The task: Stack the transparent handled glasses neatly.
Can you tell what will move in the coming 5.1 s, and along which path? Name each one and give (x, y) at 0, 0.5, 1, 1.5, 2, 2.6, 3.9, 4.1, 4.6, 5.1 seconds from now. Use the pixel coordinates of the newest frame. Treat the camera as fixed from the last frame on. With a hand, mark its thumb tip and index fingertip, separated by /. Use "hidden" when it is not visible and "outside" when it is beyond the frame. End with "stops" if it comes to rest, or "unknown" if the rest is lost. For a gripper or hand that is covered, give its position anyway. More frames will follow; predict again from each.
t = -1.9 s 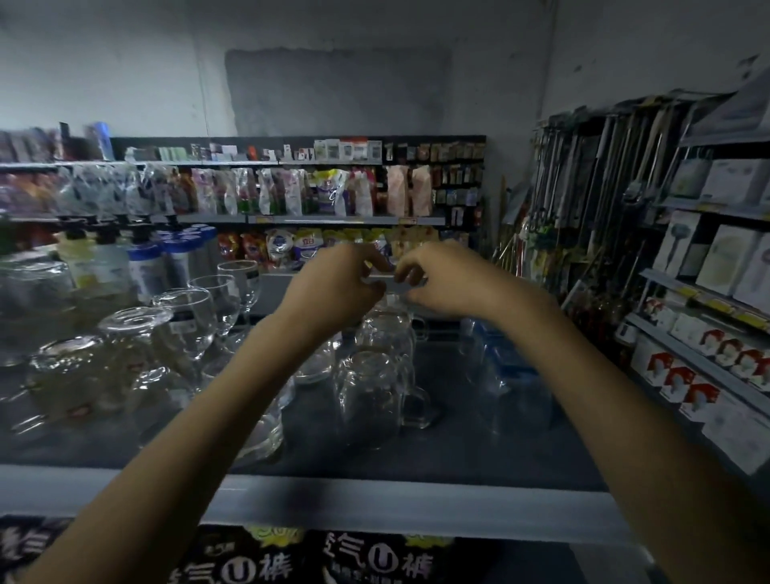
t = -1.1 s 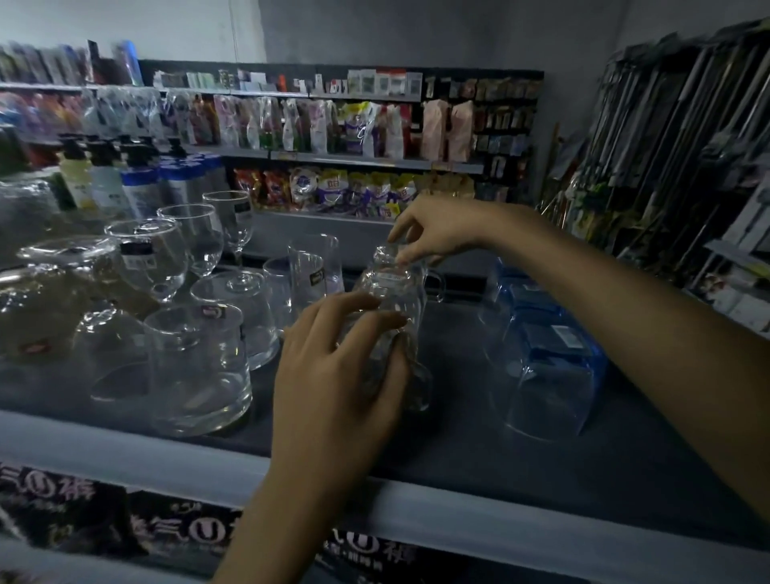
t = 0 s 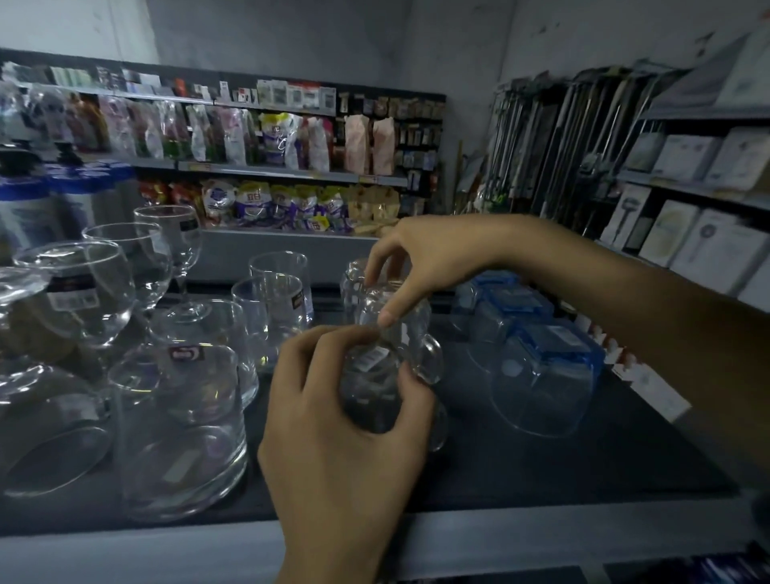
clear glass mug with handle: (395, 323) (384, 323) (378, 319) (389, 318) (389, 318) (389, 318) (379, 322) stops
right hand: (376, 322)/(364, 288) (384, 324)/(379, 275) (385, 321)/(380, 271) (380, 263)/(365, 247) (380, 277)/(366, 263) (378, 250)/(379, 243) (370, 316)/(365, 278) (376, 322)/(362, 274) (384, 322)/(369, 270) (391, 262)/(389, 252)

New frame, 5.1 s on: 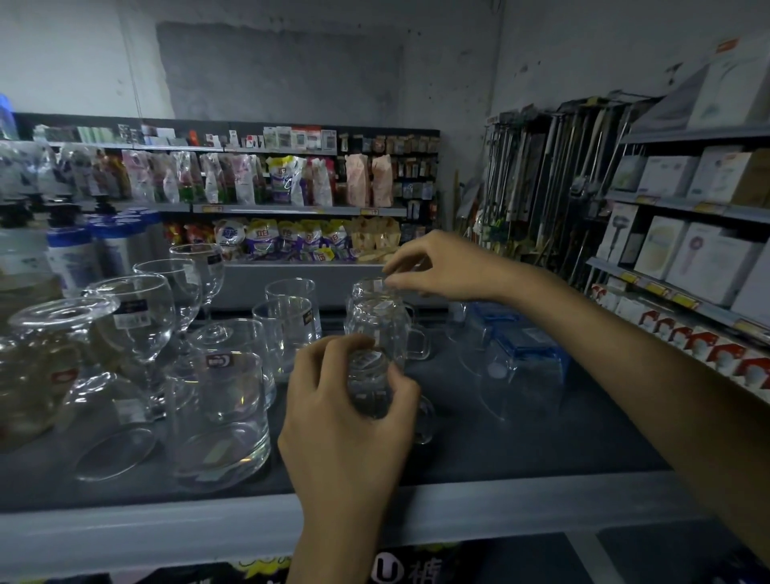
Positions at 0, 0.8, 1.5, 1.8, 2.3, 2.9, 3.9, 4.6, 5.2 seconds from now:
clear glass mug with handle: (373, 393) (373, 392) (364, 400) (375, 398) (382, 378) (384, 375) (379, 377) (381, 379) (386, 376)
left hand: (402, 372)/(384, 345) (400, 370)/(382, 341) (399, 452)/(320, 344) (407, 433)/(342, 356) (390, 403)/(346, 347) (389, 393)/(349, 338) (405, 390)/(343, 337) (396, 386)/(345, 331) (411, 396)/(345, 337)
right hand: (386, 281)/(384, 273) (368, 330)/(365, 293) (382, 338)/(370, 313) (384, 397)/(371, 337) (396, 369)/(403, 329) (444, 291)/(424, 296) (387, 367)/(387, 316) (417, 369)/(418, 319) (450, 410)/(456, 364)

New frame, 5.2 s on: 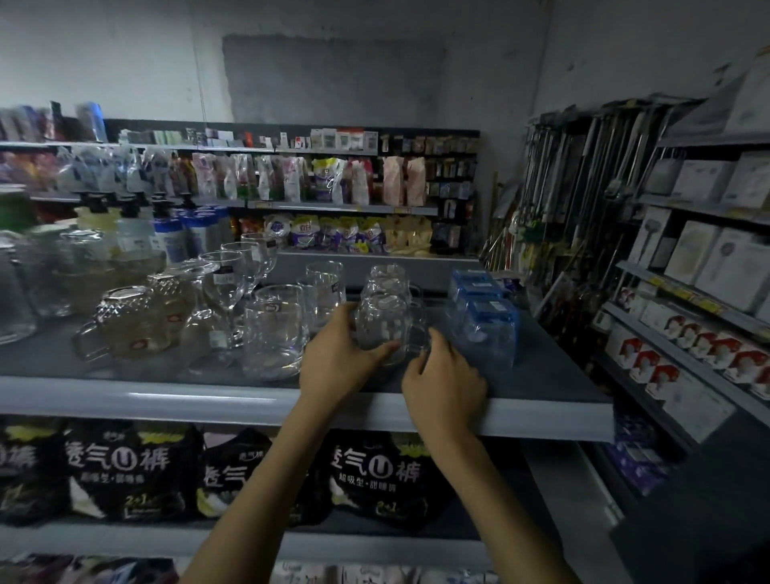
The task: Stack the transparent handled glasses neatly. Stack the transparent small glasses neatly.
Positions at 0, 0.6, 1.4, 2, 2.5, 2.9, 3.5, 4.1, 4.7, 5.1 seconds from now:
small clear glass tumbler: (325, 283) (325, 283) (325, 283) (325, 283) (325, 283) (325, 283) (329, 259) (334, 235) (313, 205) (309, 227)
left hand: (400, 341)/(358, 300) (398, 344)/(361, 308) (397, 342)/(361, 304) (315, 357)/(297, 320) (295, 352)/(267, 320) (281, 336)/(267, 304) (324, 248)/(319, 237) (329, 257)/(310, 221) (327, 206)/(303, 182) (315, 226)/(313, 200)
right hand: (426, 352)/(435, 323) (419, 362)/(430, 327) (423, 357)/(435, 317) (413, 353)/(406, 321) (327, 296)/(311, 275) (314, 259)/(314, 256) (336, 267)/(333, 259) (354, 228)/(346, 224) (344, 219)/(336, 219) (318, 278)/(324, 278)

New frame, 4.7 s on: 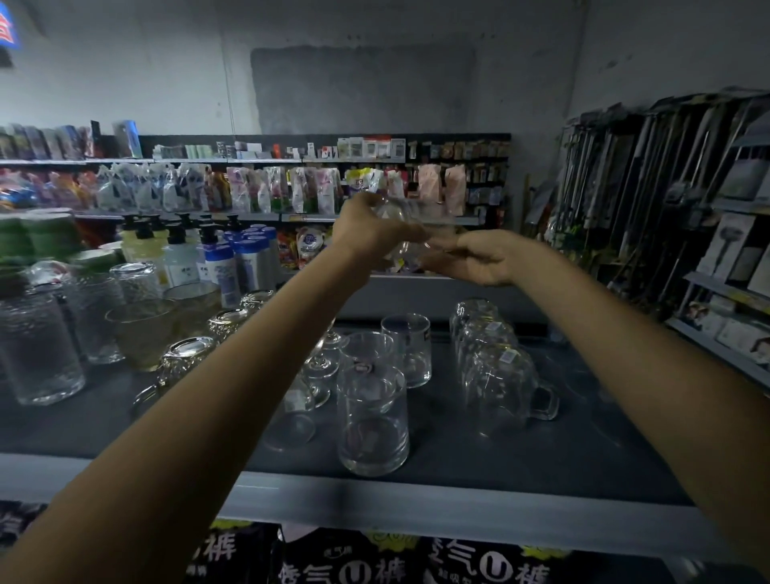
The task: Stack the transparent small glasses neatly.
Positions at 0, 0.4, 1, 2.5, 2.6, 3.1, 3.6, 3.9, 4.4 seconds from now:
small clear glass tumbler: (399, 235) (393, 261) (381, 290) (397, 329) (398, 330) (419, 331) stops
small clear glass tumbler: (407, 350) (405, 352) (443, 298) (464, 273) (463, 271) (455, 248) (443, 229) (433, 230) (401, 285)
left hand: (426, 239)/(388, 208) (406, 261)/(395, 227) (392, 294)/(385, 261) (415, 325)/(400, 295) (416, 325)/(400, 297) (444, 288)/(433, 234) (447, 234)/(420, 216) (434, 218)/(423, 222) (412, 276)/(409, 256)
right hand: (433, 250)/(423, 249) (404, 322)/(412, 322) (463, 261)/(450, 259) (493, 234)/(479, 236) (492, 234)/(479, 234) (482, 221)/(474, 214) (451, 247)/(441, 234) (443, 239)/(432, 235) (440, 266)/(427, 260)

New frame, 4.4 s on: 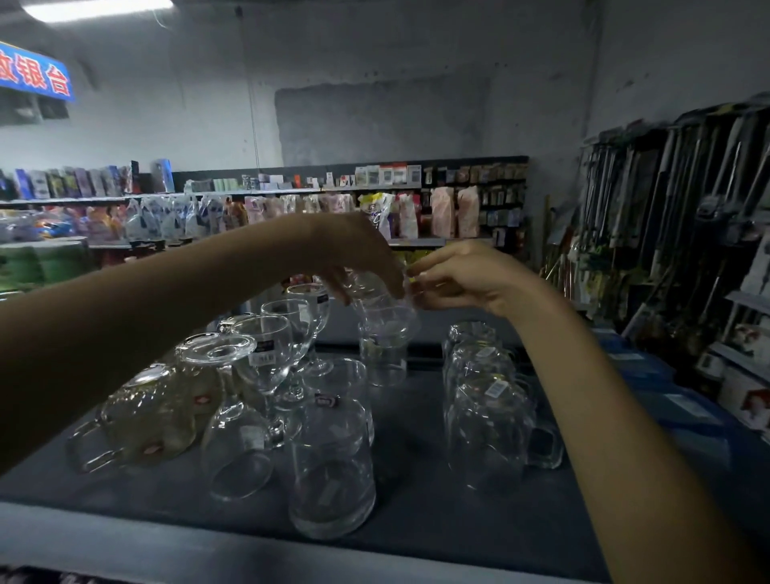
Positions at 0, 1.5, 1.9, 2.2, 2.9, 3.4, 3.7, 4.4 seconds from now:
small clear glass tumbler: (385, 355) (385, 355) (385, 355) (385, 355) (373, 343) (371, 340) (375, 342) (364, 342)
small clear glass tumbler: (383, 306) (376, 376) (371, 381) (371, 379) stops
clear glass tumbler: (330, 467) (330, 467) (330, 467) (330, 467) (330, 467) (327, 451) (324, 456) (321, 456)
left hand: (389, 294)/(390, 274) (391, 370)/(362, 347) (388, 349)/(370, 331) (376, 343)/(372, 341) (365, 393)/(367, 368) (361, 454)/(360, 414) (361, 456)/(360, 416) (356, 454)/(355, 412)
right hand: (426, 284)/(411, 278) (407, 330)/(391, 334) (404, 335)/(386, 334) (423, 328)/(375, 328) (385, 324)/(370, 324) (376, 329)/(376, 327) (407, 324)/(383, 322) (411, 344)/(363, 339)

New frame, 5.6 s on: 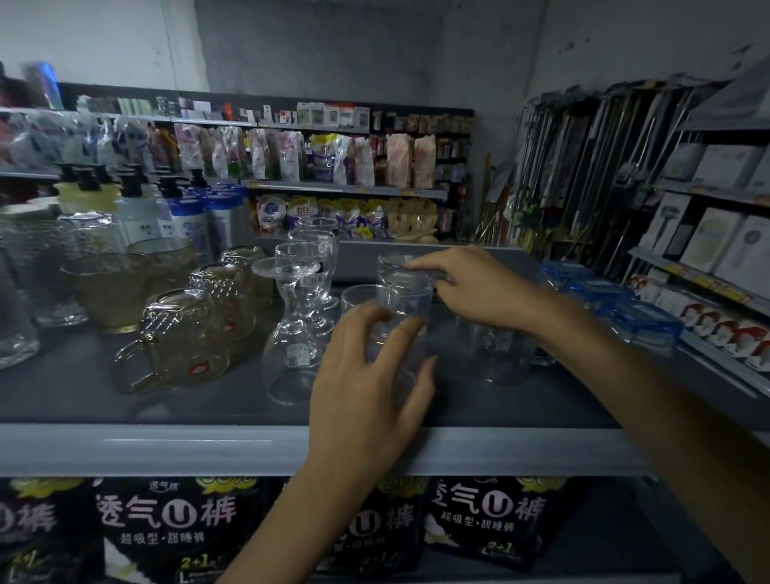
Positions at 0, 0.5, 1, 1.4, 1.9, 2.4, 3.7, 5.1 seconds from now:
clear glass tumbler: (369, 307) (370, 325) (388, 271) (462, 232) (490, 243) (458, 247) (417, 322) hidden
clear glass tumbler: (389, 362) (389, 365) (379, 353) (396, 321) (400, 333) (399, 375) (395, 388) (449, 353)
left hand: (424, 358)/(411, 320) (435, 382)/(356, 297) (421, 379)/(338, 299) (442, 372)/(377, 285) (441, 382)/(386, 295) (444, 427)/(389, 324) (434, 434)/(389, 335) (481, 384)/(420, 308)
right hand: (441, 278)/(400, 260) (404, 319)/(380, 308) (423, 268)/(418, 253) (495, 233)/(483, 205) (527, 221)/(469, 231) (455, 220)/(454, 224) (399, 341)/(408, 273) (486, 383)/(463, 334)

